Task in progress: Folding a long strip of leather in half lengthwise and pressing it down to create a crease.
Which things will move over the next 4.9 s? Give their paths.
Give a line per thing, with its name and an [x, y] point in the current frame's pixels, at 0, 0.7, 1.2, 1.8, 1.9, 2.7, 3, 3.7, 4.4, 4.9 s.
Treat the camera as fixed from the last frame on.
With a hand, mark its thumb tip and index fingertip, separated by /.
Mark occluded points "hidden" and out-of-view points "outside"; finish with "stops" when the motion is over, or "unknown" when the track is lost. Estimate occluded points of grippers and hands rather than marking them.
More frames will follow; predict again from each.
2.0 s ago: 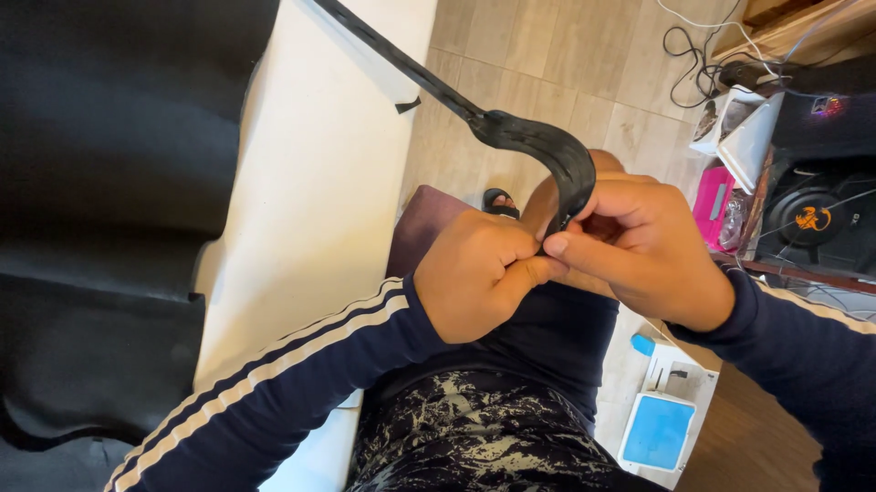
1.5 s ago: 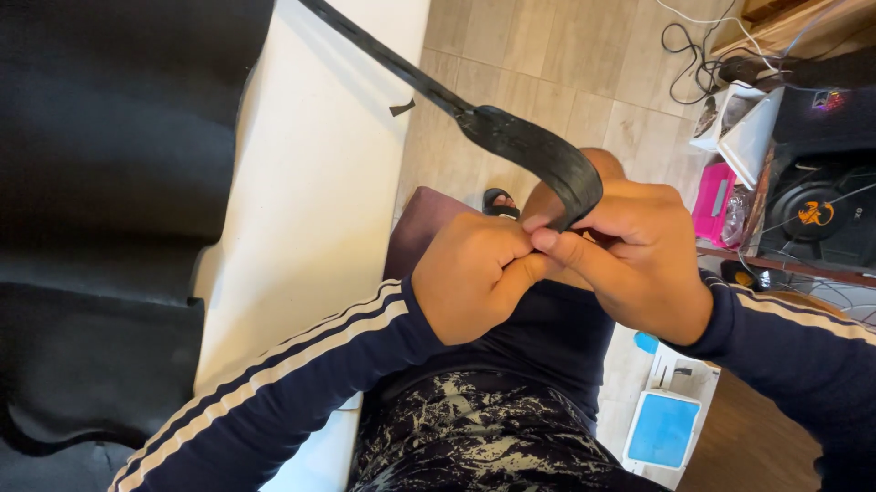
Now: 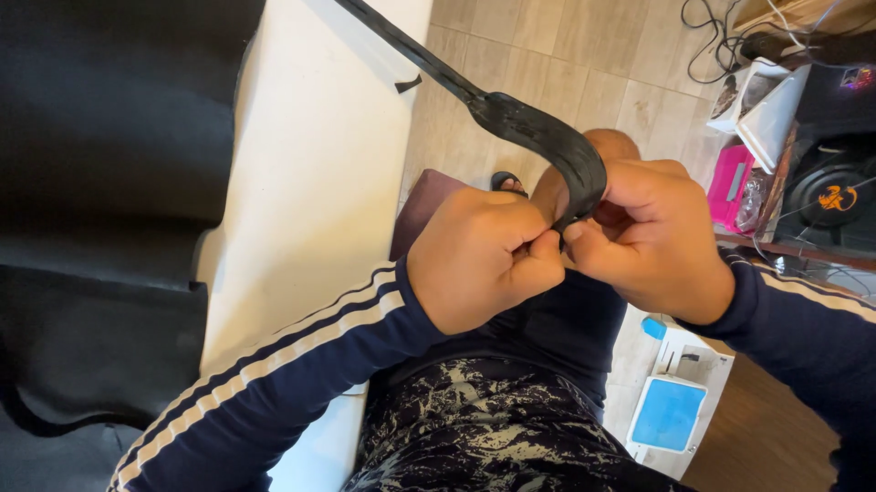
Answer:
long black leather strip: [537, 128] [549, 114] [537, 131] [523, 150] [524, 149] [530, 154] [525, 150] [510, 155] [514, 170] [537, 144]
left hand: [552, 235]/[511, 255] [555, 204]/[552, 204] [554, 222]/[532, 227] [550, 245]/[534, 259] [547, 246]/[530, 262] [549, 247]/[523, 258] [541, 247]/[520, 263] [530, 257]/[494, 281] [535, 266]/[489, 284] [527, 259]/[484, 278]
right hand: [571, 221]/[551, 224] [572, 211]/[560, 218] [570, 228]/[559, 231] [559, 246]/[554, 233] [560, 250]/[555, 230] [561, 247]/[563, 241] [553, 255]/[553, 242] [538, 258]/[540, 252] [543, 261]/[549, 258] [542, 259]/[535, 247]

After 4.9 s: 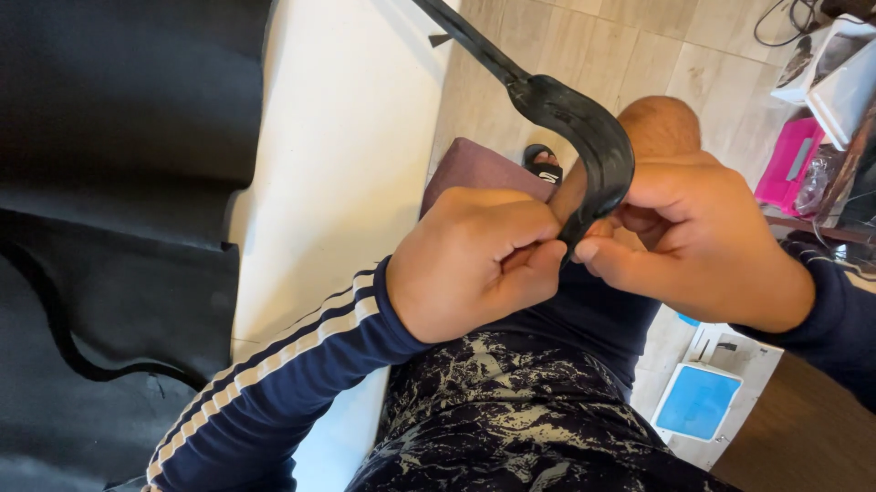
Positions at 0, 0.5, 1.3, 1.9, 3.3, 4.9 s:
long black leather strip: [575, 115] [571, 125] [603, 85] [593, 90] [365, 241] [361, 43]
left hand: [557, 242]/[508, 262] [558, 246]/[529, 261] [563, 244]/[518, 259] [566, 246]/[515, 263] outside outside
right hand: [574, 242]/[566, 230] [589, 235]/[567, 236] [578, 228]/[573, 226] [577, 228]/[573, 227] [427, 355]/[469, 357] [417, 263]/[430, 241]

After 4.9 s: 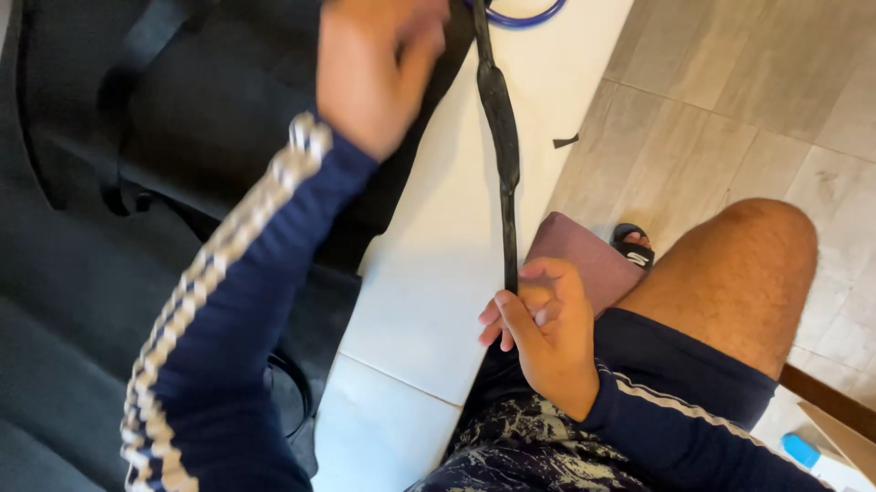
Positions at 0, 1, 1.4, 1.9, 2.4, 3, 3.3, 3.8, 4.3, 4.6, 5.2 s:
long black leather strip: [500, 120] [481, 137] [470, 139] [464, 142] [478, 147] [482, 149] [476, 157] [478, 162] [483, 166] stops
left hand: [425, 31]/[442, 21] [481, 230]/[482, 226] [465, 237]/[474, 229] [446, 243]/[463, 242] [443, 245]/[461, 247] [437, 248]/[456, 252] [438, 252]/[461, 247] [435, 256]/[461, 251] [433, 259]/[458, 253] [443, 256]/[454, 253] [450, 270]/[450, 274]
right hand: [508, 294]/[522, 278] [526, 249]/[534, 238] [507, 232]/[503, 233] [508, 248]/[505, 244] [514, 270]/[508, 253] [523, 270]/[515, 248] [519, 269]/[509, 241] [514, 277]/[513, 247] [517, 282]/[514, 256] [521, 284]/[512, 260] [523, 253]/[509, 268]

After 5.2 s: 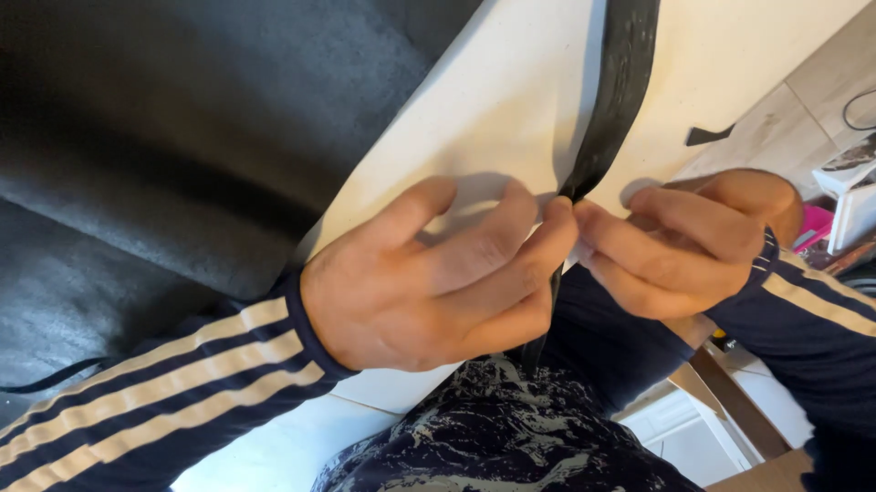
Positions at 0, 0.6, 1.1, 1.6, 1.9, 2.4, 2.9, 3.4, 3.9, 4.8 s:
long black leather strip: [626, 68] [616, 76] [604, 78] [613, 77] [600, 65] [587, 69] [586, 69] [588, 72] [586, 79] [637, 61]
left hand: [538, 268]/[520, 261] [529, 280]/[532, 273] [516, 284]/[527, 271] [518, 282]/[532, 240] [512, 284]/[527, 251] [521, 279]/[542, 242] [544, 269]/[550, 243] [558, 269]/[552, 242] [523, 263]/[539, 225] [526, 260]/[536, 229]
right hand: [615, 230]/[571, 237] [619, 244]/[579, 252] [604, 244]/[595, 263] [604, 254]/[572, 258] [568, 289]/[588, 240] [578, 282]/[585, 232] [577, 288]/[577, 227] [570, 283]/[574, 227] [585, 289]/[569, 228] [565, 315]/[566, 229]

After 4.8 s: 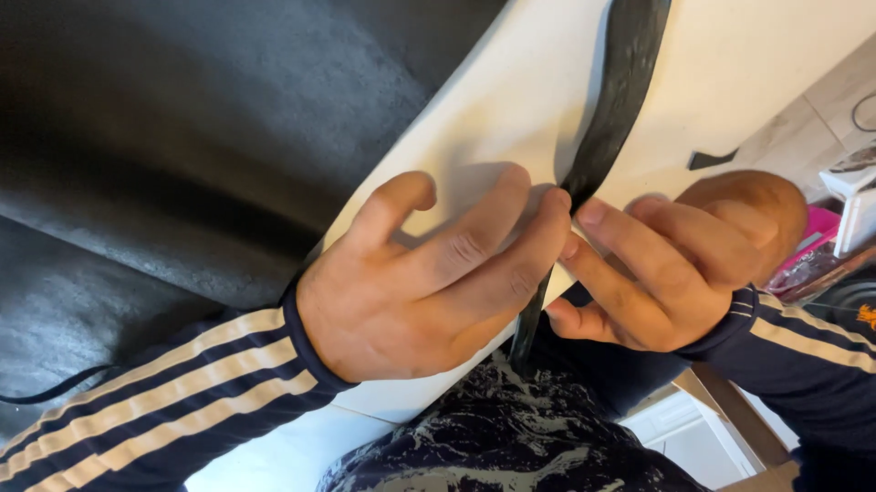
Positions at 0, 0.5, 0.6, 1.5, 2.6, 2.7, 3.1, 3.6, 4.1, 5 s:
long black leather strip: [628, 68] [607, 70] [608, 72] [591, 69] [577, 49] [578, 43] [575, 42] [574, 23] [573, 21] [590, 34]
left hand: [516, 269]/[528, 237] [511, 269]/[526, 234] [509, 266]/[523, 237] [507, 271]/[524, 224] [519, 323]/[523, 210] [530, 314]/[528, 196] [509, 344]/[539, 191] [518, 329]/[537, 157] [538, 280]/[543, 155] [546, 254]/[553, 172]
right hand: [559, 320]/[560, 234] [553, 314]/[564, 213] [552, 314]/[564, 212] [560, 312]/[567, 213] [556, 310]/[566, 190] [550, 318]/[561, 193] [563, 317]/[570, 189] [553, 316]/[552, 157] [548, 315]/[569, 162] [559, 316]/[561, 159]

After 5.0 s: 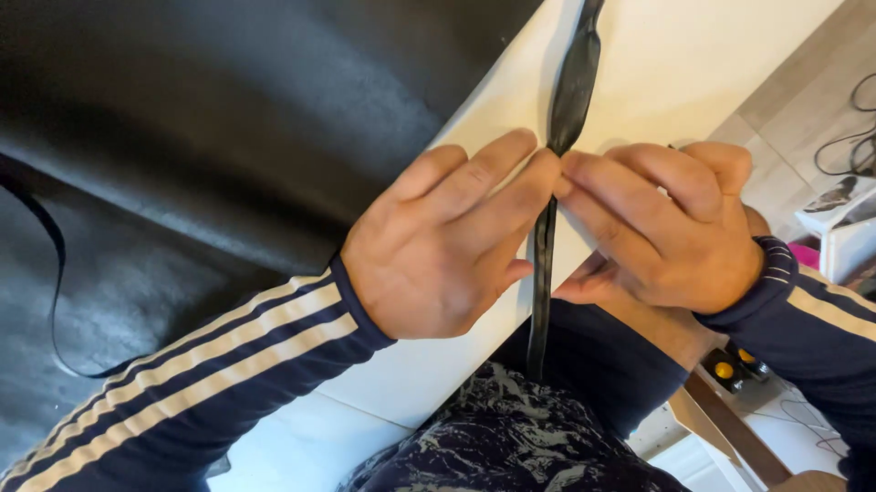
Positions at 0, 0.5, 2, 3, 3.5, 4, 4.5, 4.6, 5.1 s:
long black leather strip: [575, 85] [577, 76] [579, 66] [577, 85] [590, 63] [590, 79] [640, 76] [685, 77] [589, 42]
left hand: [548, 248]/[551, 183] [558, 274]/[549, 179] [557, 271]/[557, 157] [519, 202]/[551, 159] [523, 204]/[570, 144] [502, 196]/[569, 149] [569, 199]/[616, 165] [573, 210]/[679, 137] [552, 130]/[563, 106]
right hand: [560, 304]/[559, 178] [561, 306]/[561, 173] [555, 311]/[560, 156] [565, 317]/[566, 156] [563, 307]/[571, 146] [568, 309]/[581, 148] [581, 307]/[604, 139] [596, 296]/[648, 134] [515, 235]/[579, 128]

